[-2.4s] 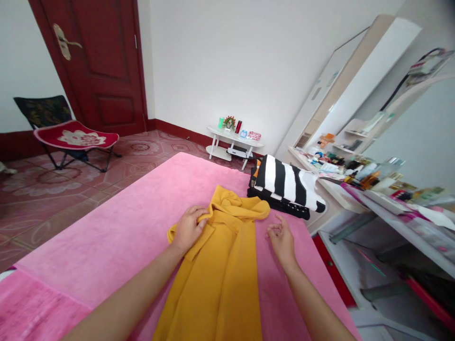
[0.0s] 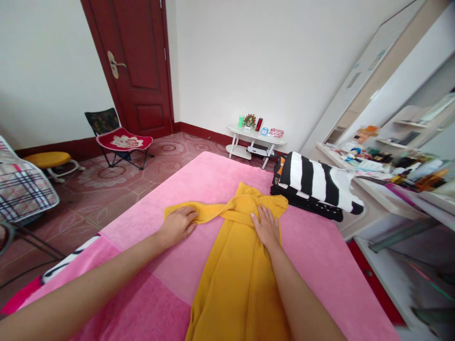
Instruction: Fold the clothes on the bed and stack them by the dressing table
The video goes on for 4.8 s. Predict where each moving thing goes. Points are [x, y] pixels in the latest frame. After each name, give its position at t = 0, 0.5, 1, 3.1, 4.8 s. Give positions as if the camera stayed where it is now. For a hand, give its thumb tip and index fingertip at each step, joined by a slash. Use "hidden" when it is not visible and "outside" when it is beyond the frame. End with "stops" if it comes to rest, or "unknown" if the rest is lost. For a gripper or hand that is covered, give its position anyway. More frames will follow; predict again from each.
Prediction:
mustard yellow long-sleeved top: [238, 263] [240, 269] [245, 276] [248, 261] [266, 217]
left hand: [196, 224]/[200, 219] [201, 168]/[199, 174] [269, 253]/[267, 256] [254, 233]/[257, 228] [238, 193]/[237, 196]
right hand: [253, 215]/[258, 207] [258, 217]/[263, 205] [277, 211]/[271, 206] unknown

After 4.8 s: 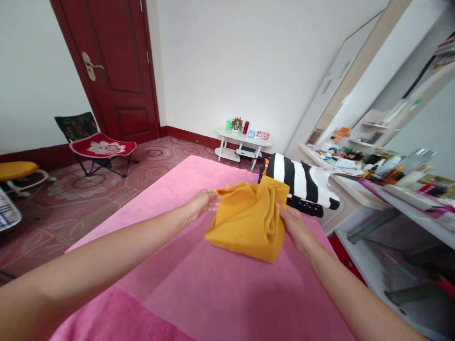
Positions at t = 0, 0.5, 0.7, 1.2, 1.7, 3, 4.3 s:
mustard yellow long-sleeved top: [249, 220] [245, 219] [238, 265] [240, 281] [238, 274] [248, 228] hidden
left hand: [220, 197]/[221, 200] [229, 219]/[224, 209] [215, 260]/[217, 244] [239, 247]/[237, 229] unknown

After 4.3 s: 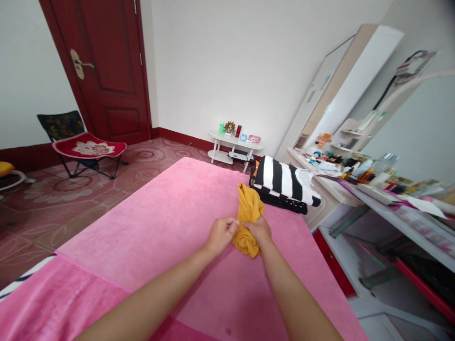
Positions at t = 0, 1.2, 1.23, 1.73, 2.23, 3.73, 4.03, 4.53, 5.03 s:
mustard yellow long-sleeved top: hidden [248, 220] [248, 220] [271, 226] [309, 182] [284, 171] [284, 171] [284, 171] [277, 167]
left hand: [237, 224]/[241, 226] [214, 215]/[212, 206] stops

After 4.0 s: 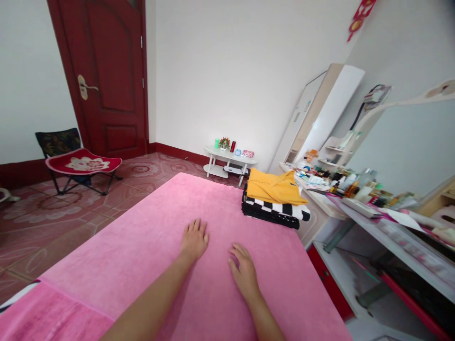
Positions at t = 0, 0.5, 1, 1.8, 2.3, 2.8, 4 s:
mustard yellow long-sleeved top: [274, 188] [274, 188] [267, 184] [268, 252] [266, 246] [180, 263] [189, 277]
left hand: [208, 233]/[206, 223] [208, 231]/[207, 222] [208, 230]/[207, 220] [229, 265]/[234, 250] [248, 257]/[252, 257] [169, 205]/[167, 196] [187, 255]/[187, 252]
right hand: [234, 260]/[228, 251] [248, 235]/[244, 229] [268, 188]/[268, 188] [284, 265]/[285, 260] [287, 265]/[290, 261] unknown

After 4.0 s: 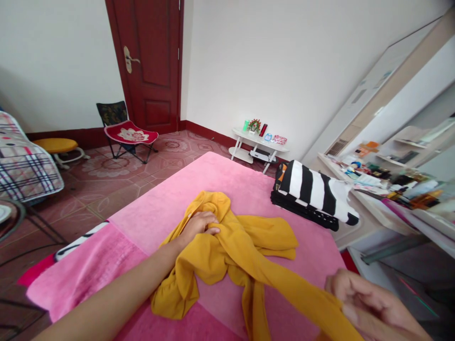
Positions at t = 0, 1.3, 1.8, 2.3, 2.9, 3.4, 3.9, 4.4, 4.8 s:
mustard yellow long-sleeved top: [224, 251] [220, 265] [268, 191] [248, 273] [240, 235] [238, 235] [215, 266] [203, 177] [203, 179]
left hand: [220, 230]/[219, 227] [218, 246]/[214, 243] [248, 106]/[240, 135] [209, 306]/[199, 295] [209, 245]/[223, 208] [214, 234]/[219, 211] [185, 283]/[195, 255] [198, 198]/[194, 180] [199, 199]/[194, 183]
right hand: [345, 299]/[344, 304] [263, 299]/[261, 287] [345, 212]/[352, 207] outside [272, 259]/[274, 224] [261, 251]/[261, 227] [258, 275]/[249, 259] [238, 214]/[239, 202] unknown

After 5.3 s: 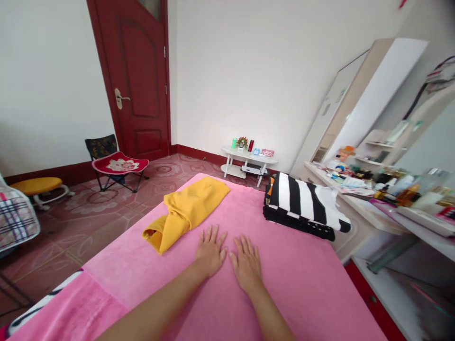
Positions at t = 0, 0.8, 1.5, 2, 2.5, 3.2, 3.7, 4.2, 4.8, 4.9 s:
black and white striped top: [306, 201] [305, 199] [294, 279] outside outside outside outside outside outside outside
right hand: [233, 255]/[236, 239] [306, 205]/[317, 202] [231, 308]/[220, 295] outside [273, 293]/[282, 289] outside outside/[335, 324] [298, 340]/outside outside/[292, 337] [299, 340]/[289, 340]

